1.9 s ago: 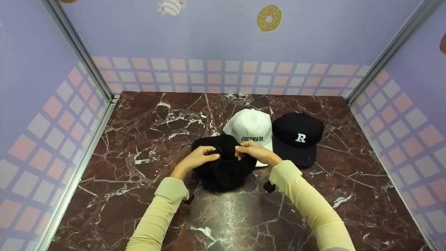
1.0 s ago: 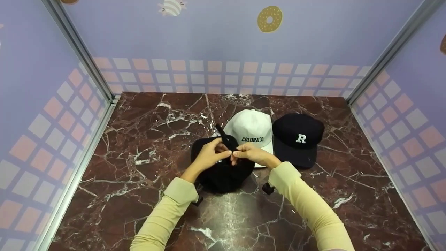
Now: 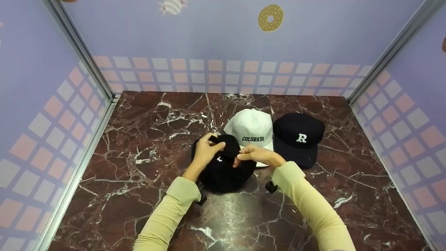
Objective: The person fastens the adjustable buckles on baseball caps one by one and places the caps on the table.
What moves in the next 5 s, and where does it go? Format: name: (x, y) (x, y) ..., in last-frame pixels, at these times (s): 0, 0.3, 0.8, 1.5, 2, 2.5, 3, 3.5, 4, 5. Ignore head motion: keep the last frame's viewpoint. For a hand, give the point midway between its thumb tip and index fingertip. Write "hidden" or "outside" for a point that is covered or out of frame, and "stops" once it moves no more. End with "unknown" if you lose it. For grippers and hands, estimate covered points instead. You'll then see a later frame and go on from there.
left hand: (219, 139) (216, 137) (212, 135) (220, 137) (217, 140) (220, 152) stops
right hand: (234, 158) (235, 158) (230, 152) (226, 144) (230, 145) (232, 144) (231, 144) (233, 146) (230, 151) (225, 153)

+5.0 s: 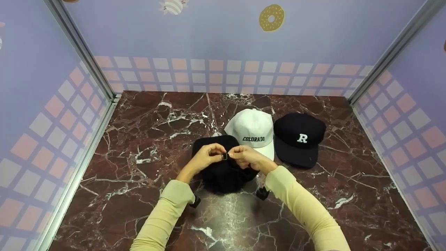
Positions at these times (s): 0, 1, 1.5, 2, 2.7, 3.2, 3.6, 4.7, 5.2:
right hand: (226, 154) (234, 157) (232, 154) (228, 157) (232, 159) (229, 157) (227, 157) (228, 153) (222, 149)

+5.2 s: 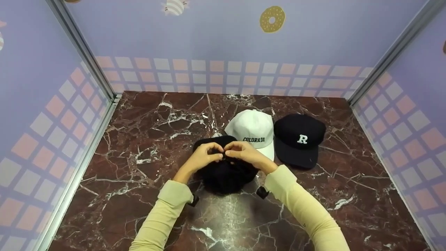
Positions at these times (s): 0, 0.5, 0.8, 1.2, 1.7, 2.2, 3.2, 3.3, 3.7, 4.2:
left hand: (220, 151) (220, 152) (217, 152) (213, 151) (216, 145) (219, 144) (224, 158) stops
right hand: (223, 149) (220, 156) (223, 157) (225, 159) (224, 158) (223, 153) (225, 145) (224, 147) (224, 150) (227, 153)

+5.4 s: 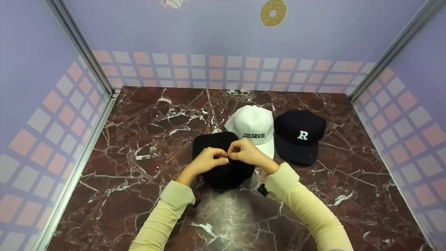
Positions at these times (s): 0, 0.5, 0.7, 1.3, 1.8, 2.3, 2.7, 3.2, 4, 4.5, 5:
left hand: (225, 157) (226, 156) (225, 156) (224, 155) (224, 156) (223, 155) (222, 155) (220, 150) (220, 154) (216, 155) (216, 155)

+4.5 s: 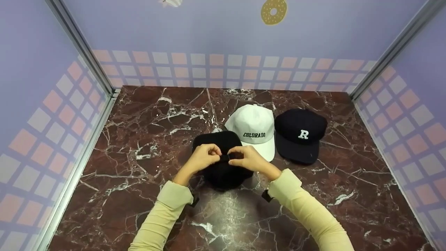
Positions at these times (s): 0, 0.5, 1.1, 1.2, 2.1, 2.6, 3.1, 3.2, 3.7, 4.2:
left hand: (216, 154) (216, 154) (215, 155) (215, 155) (210, 155) (222, 154) (224, 165) (223, 166) (222, 165) (216, 164)
right hand: (226, 155) (227, 157) (226, 157) (227, 157) (228, 155) (226, 156) (226, 158) (226, 158) (233, 168) (236, 164)

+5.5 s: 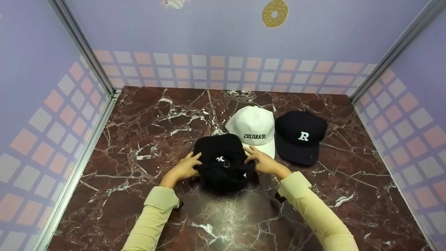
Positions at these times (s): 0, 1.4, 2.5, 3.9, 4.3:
black baseball cap with white K-like logo: (224, 165) (230, 148) (230, 167) stops
left hand: (199, 166) (204, 139) (206, 143) (202, 145) (200, 145)
right hand: (248, 162) (256, 137) (253, 143) (236, 130) (230, 135)

